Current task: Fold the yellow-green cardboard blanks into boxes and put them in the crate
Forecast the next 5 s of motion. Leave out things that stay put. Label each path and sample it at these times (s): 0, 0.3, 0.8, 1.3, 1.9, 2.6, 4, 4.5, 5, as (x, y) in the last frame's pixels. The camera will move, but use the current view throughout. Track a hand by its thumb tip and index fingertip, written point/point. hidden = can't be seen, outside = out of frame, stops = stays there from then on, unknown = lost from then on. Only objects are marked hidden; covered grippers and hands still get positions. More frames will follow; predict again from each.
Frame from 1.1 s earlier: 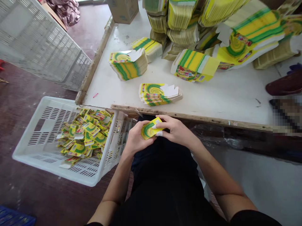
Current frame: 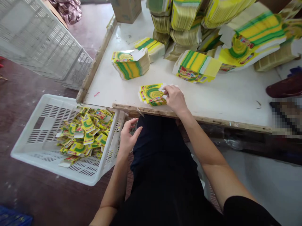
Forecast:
yellow-green cardboard box: (155, 92) (155, 93) (153, 101) (139, 124) (134, 124) stops
left hand: (141, 127)/(138, 120) (150, 129)/(149, 123) (155, 130)/(152, 121) (138, 123)/(141, 113) (131, 119)/(136, 113) (127, 121)/(135, 115) (127, 121)/(134, 118) stops
right hand: (166, 96)/(159, 92) (166, 97)/(158, 93) (163, 104)/(162, 99) (147, 130)/(151, 126) (143, 136)/(144, 123) (140, 139)/(140, 125) (140, 140)/(137, 126) (139, 141)/(136, 125) (140, 139)/(137, 126)

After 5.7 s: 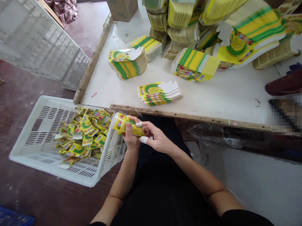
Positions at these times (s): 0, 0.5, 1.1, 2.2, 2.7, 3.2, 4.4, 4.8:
yellow-green cardboard box: (130, 126) (131, 126) (132, 129) (131, 128) (141, 121) (148, 122) (155, 130) (153, 126)
left hand: (128, 123)/(132, 120) (130, 123)/(134, 120) (114, 133)/(132, 121) (109, 133)/(129, 121) (118, 123)/(134, 115) (140, 120)/(142, 120) (161, 135)/(156, 123) (152, 132)/(148, 120)
right hand: (138, 139)/(136, 127) (139, 137)/(138, 127) (141, 138)/(140, 128) (139, 138)/(134, 129) (146, 126)/(141, 122) (151, 124)/(148, 125) (153, 124)/(146, 112) (157, 128)/(149, 117)

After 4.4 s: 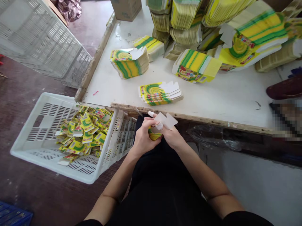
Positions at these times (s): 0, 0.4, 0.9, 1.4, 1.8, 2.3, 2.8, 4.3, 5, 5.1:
yellow-green cardboard box: (155, 130) (153, 125) (150, 123) hidden hidden hidden hidden hidden hidden hidden
yellow-green cardboard box: (155, 89) (155, 89) (155, 89) (154, 94) (154, 94) (160, 97) (139, 111) (161, 127) (153, 121) (153, 122)
left hand: (160, 135)/(156, 123) (151, 132)/(148, 119) (150, 130)/(148, 120) (110, 123)/(98, 119) (151, 112)/(143, 96) (161, 109)/(160, 89) (132, 106)/(143, 100) (167, 131)/(170, 114) (154, 128)/(152, 117) (154, 129)/(152, 117)
right hand: (153, 124)/(147, 112) (157, 128)/(149, 116) (152, 130)/(148, 125) (165, 97)/(159, 88) (165, 97)/(157, 90) (166, 105)/(162, 97) (151, 123)/(151, 116) (160, 121)/(152, 111) (158, 127)/(151, 118) (159, 128)/(152, 122)

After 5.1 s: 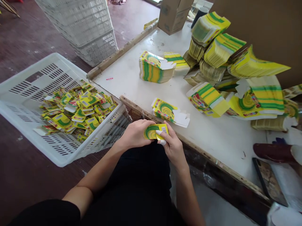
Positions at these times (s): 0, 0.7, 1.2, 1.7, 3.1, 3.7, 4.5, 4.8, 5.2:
yellow-green cardboard box: (168, 110) (166, 110) (161, 113) (144, 121) (149, 124) (159, 134) (163, 142) (160, 137) (156, 134)
left hand: (152, 137)/(155, 126) (117, 112)/(98, 96) (158, 130)/(157, 122) (139, 111)/(151, 111) (141, 120)/(150, 116) (159, 148)/(160, 121) (159, 148)/(166, 136) (154, 140)/(159, 126) (153, 139)/(155, 128)
right hand: (158, 139)/(154, 131) (173, 120)/(173, 111) (172, 122)/(171, 116) (146, 136)/(151, 130) (147, 136)/(151, 128) (170, 139)/(161, 139) (163, 138)/(161, 124) (162, 138)/(161, 125) (161, 140)/(156, 131)

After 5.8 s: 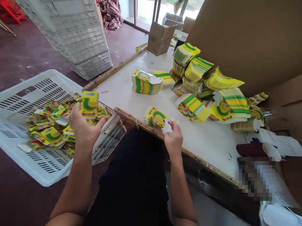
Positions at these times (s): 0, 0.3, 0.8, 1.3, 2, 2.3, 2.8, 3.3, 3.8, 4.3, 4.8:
yellow-green cardboard box: (159, 117) (158, 118) (132, 129) (147, 134) (154, 147) (155, 150) (148, 139) (147, 141) hidden hidden hidden
yellow-green cardboard box: hidden hidden (160, 118) (160, 118) (160, 118) (160, 118) (160, 118) (160, 118) (159, 116) (138, 133) (135, 133)
left hand: (113, 117)/(93, 103) (137, 131)/(134, 120) (134, 124)/(137, 125) (142, 130)/(145, 129) (150, 154)/(159, 135) (150, 155)/(158, 141) (144, 147)/(148, 135) (144, 147)/(146, 134) (122, 125)/(120, 119) (138, 129)/(145, 123) (129, 127)/(147, 129)
right hand: (162, 129)/(165, 121) (164, 128)/(164, 119) (135, 151)/(141, 135) (156, 142)/(151, 139) (157, 141)/(153, 128) (157, 146)/(153, 130) (151, 145)/(149, 133) (147, 145)/(150, 133) (165, 126)/(163, 121) (148, 143)/(150, 145) (142, 151)/(147, 148)

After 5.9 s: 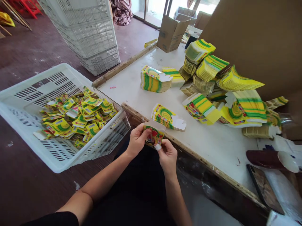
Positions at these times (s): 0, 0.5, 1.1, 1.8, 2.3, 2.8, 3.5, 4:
yellow-green cardboard box: (153, 136) (157, 138) (161, 149) (155, 142) (121, 116) (100, 114) stops
yellow-green cardboard box: (166, 116) (166, 116) (166, 116) (166, 116) (166, 116) (166, 115) (146, 128) (143, 130)
left hand: (153, 130)/(152, 132) (156, 155)/(157, 130) (156, 157)/(162, 144) (153, 149)/(156, 138) (127, 125)/(119, 112) (141, 129)/(139, 119) (144, 123)/(155, 118) (142, 129)/(148, 126)
right hand: (155, 143)/(155, 143) (160, 146)/(157, 141) (163, 146)/(158, 130) (156, 149)/(152, 142) (162, 133)/(167, 121) (171, 126)/(170, 121) (150, 143)/(156, 134) (142, 148)/(148, 135)

